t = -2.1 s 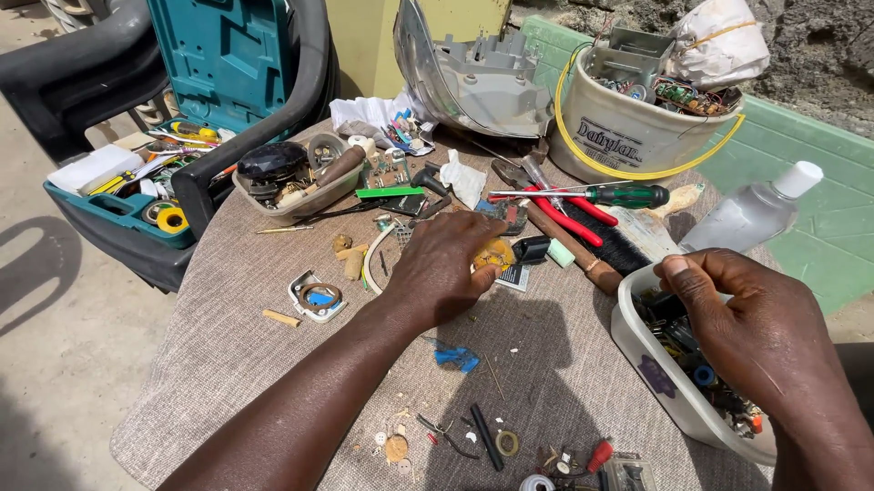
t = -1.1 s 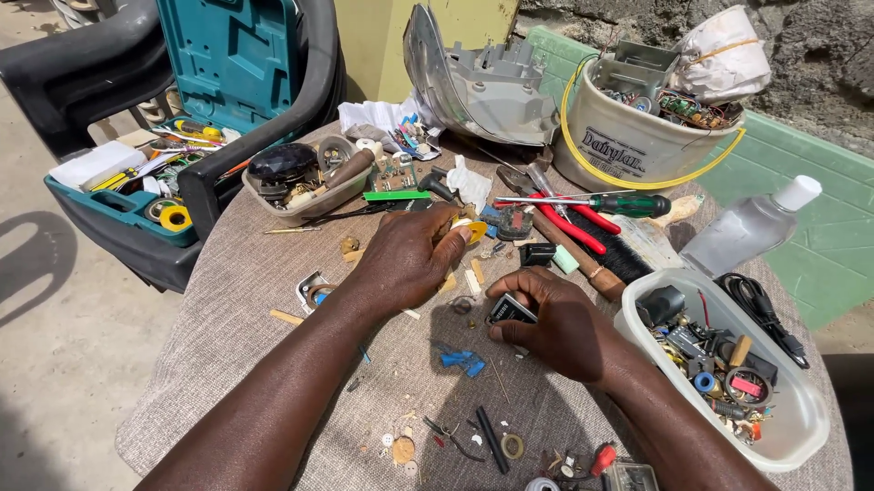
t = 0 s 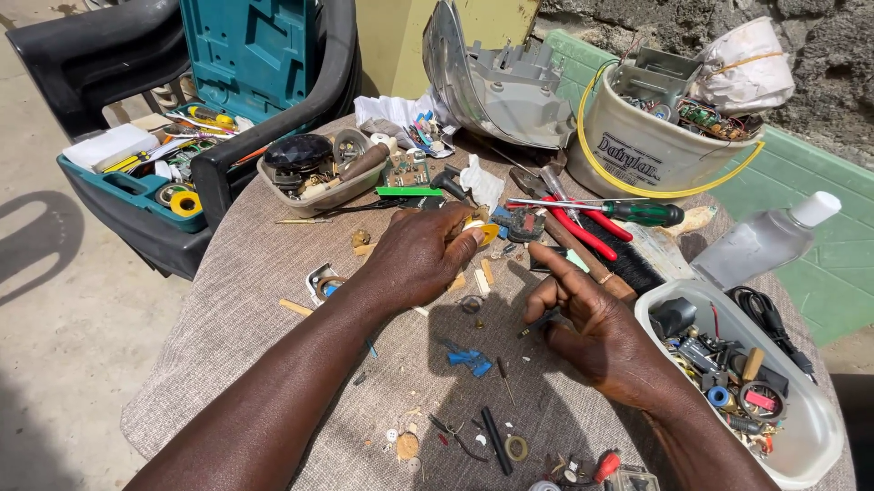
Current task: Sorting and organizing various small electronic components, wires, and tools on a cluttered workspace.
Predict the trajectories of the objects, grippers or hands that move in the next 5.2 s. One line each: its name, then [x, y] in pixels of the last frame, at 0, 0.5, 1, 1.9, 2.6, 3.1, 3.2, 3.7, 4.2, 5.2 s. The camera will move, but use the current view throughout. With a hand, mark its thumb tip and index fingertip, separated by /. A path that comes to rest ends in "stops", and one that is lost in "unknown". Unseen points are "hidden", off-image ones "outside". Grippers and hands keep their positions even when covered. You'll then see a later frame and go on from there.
yellow tape spool: [482, 232] [478, 227] [475, 234] [490, 262] [485, 372] [474, 376] [474, 375] [467, 396] [499, 411] [484, 406]
Samsung phone battery: [552, 318] [661, 296] [703, 330] stops
black plastic casing piece: [541, 261] [541, 261] [541, 261] [523, 287] [557, 318] [795, 356] [837, 377] [753, 428] stops
left hand: [476, 233]/[477, 233] [472, 226]/[475, 205] [465, 223]/[478, 214] [479, 265]/[496, 245] [498, 361]/[494, 363] [495, 367]/[489, 366] [494, 369]/[489, 367] [501, 377]/[487, 379] [503, 381]/[502, 388] [454, 286]/[447, 294]
right hand: [547, 336]/[531, 247] [688, 296]/[642, 262] [586, 279]/[572, 247] [527, 314]/[514, 269] [560, 349]/[536, 302] [780, 373]/[777, 327] [816, 400]/[812, 346] [831, 405]/[808, 371] [616, 313]/[590, 304] [524, 243]/[528, 208]

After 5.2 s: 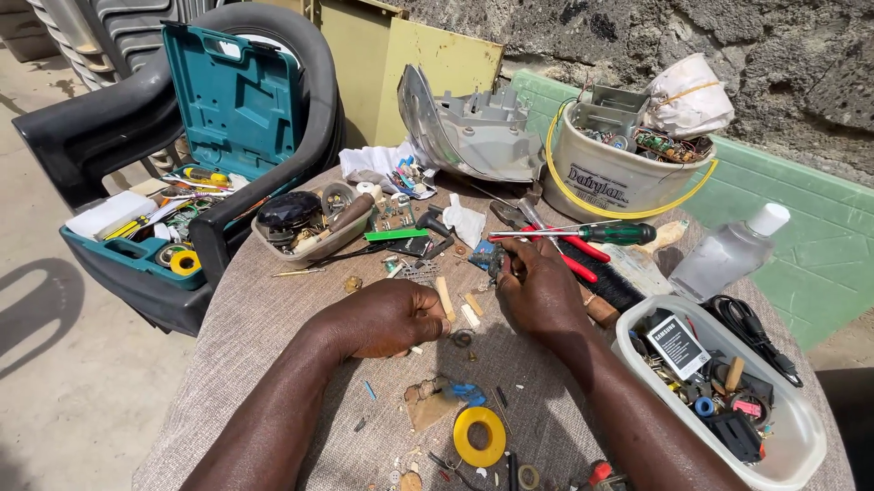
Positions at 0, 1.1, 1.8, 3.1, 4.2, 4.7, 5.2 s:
dark electrical plug: [504, 262] [445, 301] [464, 328] [425, 293] [412, 285] stops
green-handled screwdriver: [587, 233] [587, 233] [587, 233] [588, 234] [572, 243] [579, 245] [579, 245]
clear-handled screwdriver: [526, 210] [526, 210] [526, 210] [526, 210] [526, 210] [527, 210] [521, 191]
left hand: [441, 324]/[437, 332] [451, 253]/[463, 274] [473, 278]/[492, 284] [400, 215]/[459, 287] [395, 210]/[446, 276] [401, 211]/[448, 278] [411, 217]/[449, 283]
right hand: [505, 275]/[506, 242] [517, 292]/[512, 292] [481, 313]/[487, 316] [603, 234]/[602, 228] [589, 235]/[574, 232] [540, 220]/[539, 205] [522, 209]/[534, 203]

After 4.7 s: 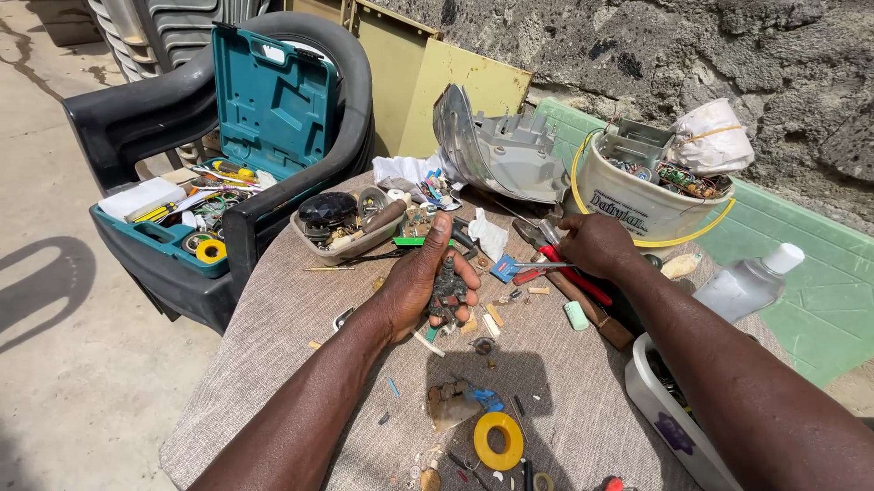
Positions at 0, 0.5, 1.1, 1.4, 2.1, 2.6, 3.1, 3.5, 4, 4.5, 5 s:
dark electrical plug: [448, 291] [447, 290] [443, 287] [438, 279] [440, 282] [439, 282] [438, 285] [447, 300] [434, 275] [424, 265] [434, 271]
clear-handled screwdriver: [549, 229] [544, 211] [594, 197] [581, 283] [568, 292] [555, 306] [574, 294] [556, 302] [557, 300] [528, 313] [516, 330]
left hand: [442, 217]/[478, 285] [451, 224]/[479, 289] [438, 214]/[470, 277] [418, 205]/[460, 263] [423, 210]/[460, 264] [429, 213]/[454, 265] [423, 208]/[460, 277] [425, 215]/[476, 293] [423, 212]/[450, 256] [415, 227]/[446, 239] [436, 249]/[459, 239]
right hand: [561, 239]/[560, 225] [545, 227]/[556, 223] [615, 176]/[656, 145] [618, 269]/[670, 250] [586, 295]/[630, 284] [563, 315]/[598, 313] [599, 287]/[627, 279] [586, 286]/[610, 281] [574, 311]/[606, 306] [539, 338]/[523, 317] [523, 360]/[507, 331]

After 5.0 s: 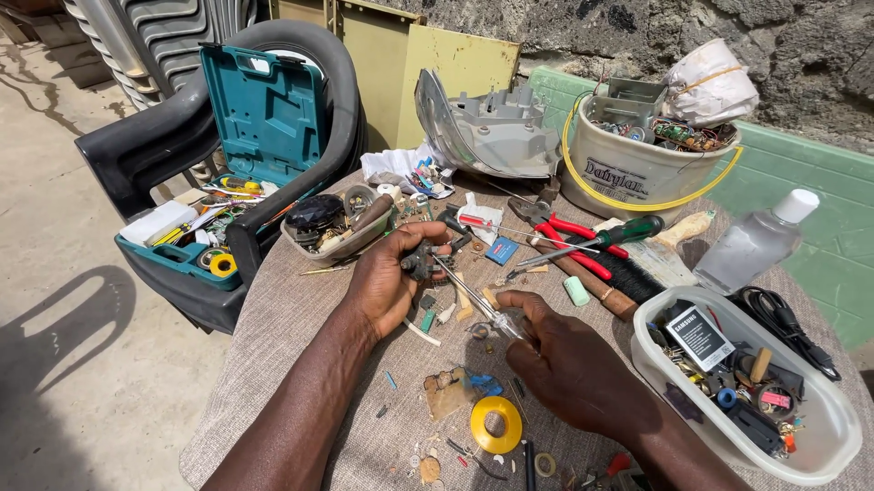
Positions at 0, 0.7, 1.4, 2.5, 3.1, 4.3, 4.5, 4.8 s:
dark electrical plug: [419, 262] [412, 268] [412, 265] [424, 276] [378, 248] [402, 248] [421, 257] [418, 256]
clear-handled screwdriver: [493, 315] [503, 318] [486, 325] [501, 327] [461, 316] [469, 313] [477, 318] [493, 312]
left hand: [418, 239]/[443, 226] [416, 246]/[432, 227] [405, 214]/[429, 236] [439, 234]/[450, 233] [326, 190]/[395, 199] [367, 215]/[408, 212] [407, 218]/[426, 218] [406, 212]/[425, 210]
right hand: [510, 343]/[495, 315] [516, 332]/[494, 302] [510, 341]/[475, 315] [521, 333]/[484, 321] [479, 332]/[459, 303] [497, 343]/[469, 312] [505, 347]/[474, 319] [515, 331]/[479, 312]

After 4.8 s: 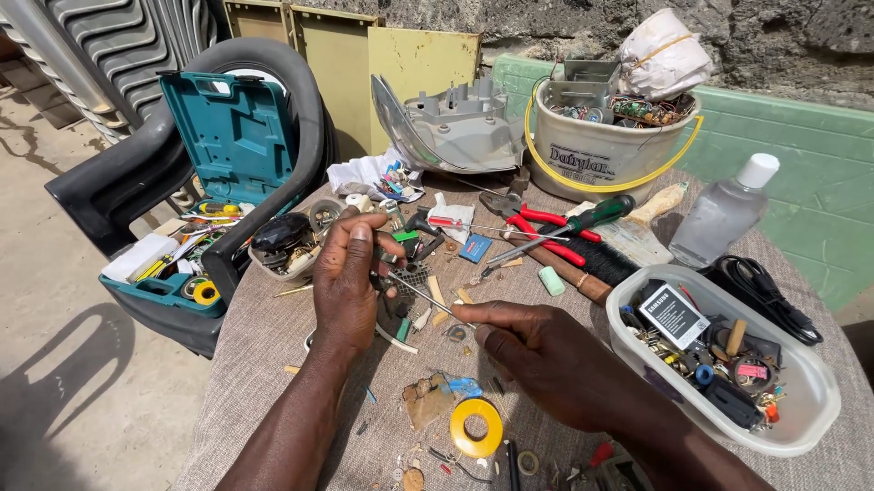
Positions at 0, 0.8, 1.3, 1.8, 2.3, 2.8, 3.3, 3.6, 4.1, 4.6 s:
dark electrical plug: [381, 270] [347, 270] [478, 319] [466, 326] [474, 328] [475, 328] [473, 328] [478, 327] [477, 329] [466, 317]
clear-handled screwdriver: [462, 318] [508, 298] [615, 323] [567, 327] [575, 342] [578, 343] [577, 346] [574, 345] [548, 336] [583, 365]
small red fuse cover: hidden [349, 267] [483, 321] [470, 324] [478, 326] [478, 326] [476, 325] [480, 325] [478, 328] [465, 316]
left hand: [362, 228]/[384, 222] [277, 229]/[354, 220] [479, 340]/[503, 303] [465, 350]/[484, 303] [473, 353]/[485, 314] [473, 352]/[484, 314] [476, 353]/[479, 322] [488, 355]/[477, 330] [489, 354]/[481, 328] [476, 343]/[483, 312]
right hand: [483, 335]/[449, 319] [513, 305]/[480, 285] [620, 337]/[607, 325] [582, 335]/[552, 330] [595, 355]/[558, 338] [605, 358]/[568, 338] [602, 361]/[567, 341] [602, 360]/[563, 345] [578, 345]/[549, 339] [585, 378]/[567, 362]

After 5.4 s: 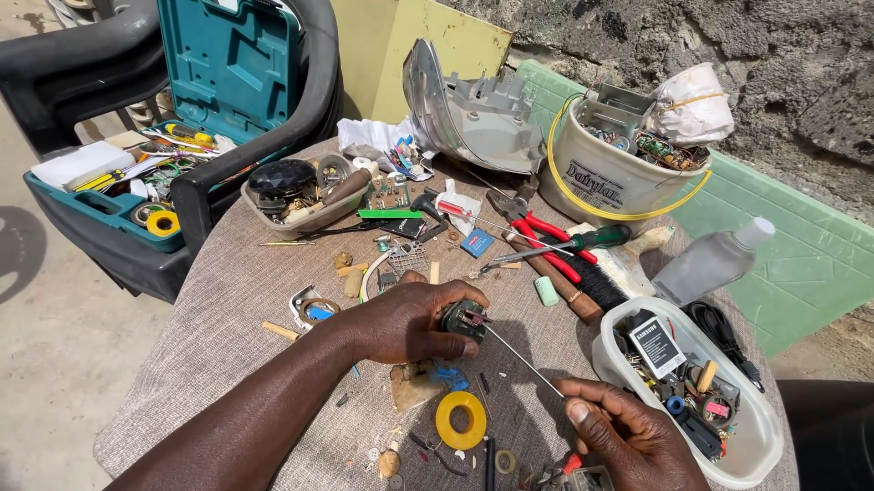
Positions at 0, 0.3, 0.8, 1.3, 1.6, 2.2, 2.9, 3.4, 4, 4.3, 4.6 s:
clear-handled screwdriver: [565, 398] [574, 418] [590, 419] [560, 405] [564, 401] [549, 393] [561, 394] [560, 400] [540, 399] stops
small red fuse cover: [477, 318] [511, 331] stops
right hand: [574, 405]/[552, 386] [582, 424]/[563, 408] [590, 430]/[573, 403] [564, 420]/[543, 392] [567, 418]/[551, 389] [556, 412]/[540, 378] [561, 407]/[544, 382] [565, 411]/[539, 391] [544, 408]/[525, 378] [539, 415]/[526, 381] [542, 415]/[525, 385]

